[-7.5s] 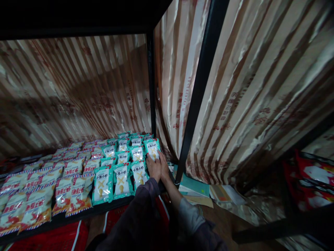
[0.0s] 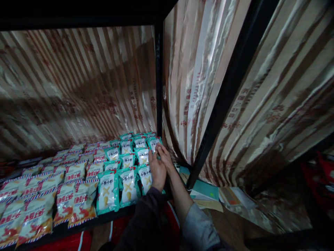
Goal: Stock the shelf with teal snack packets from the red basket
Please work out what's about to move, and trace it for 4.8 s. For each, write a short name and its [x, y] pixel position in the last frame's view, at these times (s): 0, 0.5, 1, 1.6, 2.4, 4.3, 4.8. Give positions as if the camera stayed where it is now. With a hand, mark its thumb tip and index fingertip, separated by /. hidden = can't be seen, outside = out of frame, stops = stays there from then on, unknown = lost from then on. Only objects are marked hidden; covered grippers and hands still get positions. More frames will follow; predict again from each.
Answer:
left hand: [158, 160]/[157, 151] [141, 152]/[137, 148] [140, 152]/[138, 147] [150, 190]/[148, 177] [152, 187]/[149, 174] unknown
right hand: [159, 147]/[157, 143] [152, 146]/[149, 142] [155, 150]/[153, 145] [157, 159]/[152, 155] [151, 157]/[147, 153] outside [159, 250]/[152, 234]

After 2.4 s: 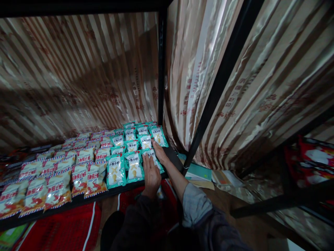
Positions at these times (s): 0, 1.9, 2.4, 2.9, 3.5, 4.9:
teal snack packet: hidden hidden [150, 208] [152, 211] [156, 212] [145, 195]
right hand: [154, 141]/[150, 139] [155, 219]/[150, 220] [159, 217]/[154, 206] [157, 205]/[154, 204] [158, 191]/[155, 190] [156, 198]/[153, 186]

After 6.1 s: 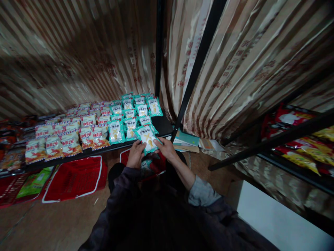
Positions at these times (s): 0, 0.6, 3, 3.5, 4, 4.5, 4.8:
teal snack packet: [148, 139] [148, 139] [143, 142] [144, 144] [146, 146] stops
right hand: [153, 140]/[152, 139] [155, 140]/[153, 138] [147, 152]/[147, 151] [149, 155]/[148, 156] [152, 156]/[154, 161] [156, 151]/[155, 151] [158, 150]/[157, 154]

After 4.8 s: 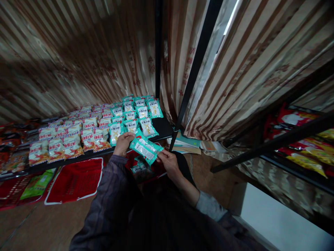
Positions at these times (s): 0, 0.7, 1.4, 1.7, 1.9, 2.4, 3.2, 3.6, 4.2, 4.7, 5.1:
teal snack packet: [146, 149] [147, 149] [147, 149] [148, 149] [154, 145] [153, 145] [153, 144] [158, 142] [158, 138] [162, 135] [162, 123]
left hand: [136, 136]/[134, 136] [140, 136]/[137, 137] [140, 139]/[138, 139] [141, 137]/[139, 139] [140, 134]/[141, 137] [152, 142]/[152, 141] [151, 139]/[151, 142] [152, 141]/[154, 141] [156, 145]/[153, 143] [160, 141]/[156, 139] [161, 134]/[156, 128]
right hand: [157, 152]/[157, 155] [160, 153]/[158, 142] [148, 163]/[152, 145] [152, 159]/[153, 145] [155, 153]/[159, 141] [158, 149]/[156, 144] [159, 148]/[158, 143] [164, 144]/[161, 141] [163, 139]/[160, 138] [168, 139]/[166, 135] [168, 128]/[168, 123]

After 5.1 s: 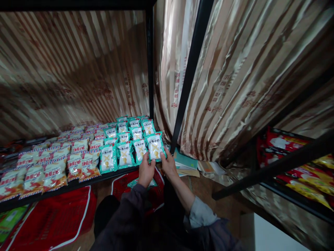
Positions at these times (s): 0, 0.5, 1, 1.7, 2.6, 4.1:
teal snack packet: [156, 147] [154, 132] [155, 132] [153, 131] [151, 132] [151, 132]
left hand: [155, 160]/[150, 152] [155, 146]/[150, 138] [153, 139]/[152, 136] [155, 139]/[151, 136] [157, 137]/[151, 136] [157, 137]/[153, 135]
right hand: [161, 152]/[161, 146] [161, 136]/[161, 131] [161, 137]/[161, 133] [160, 136]/[159, 133] [157, 137]/[156, 133] [157, 138]/[155, 133]

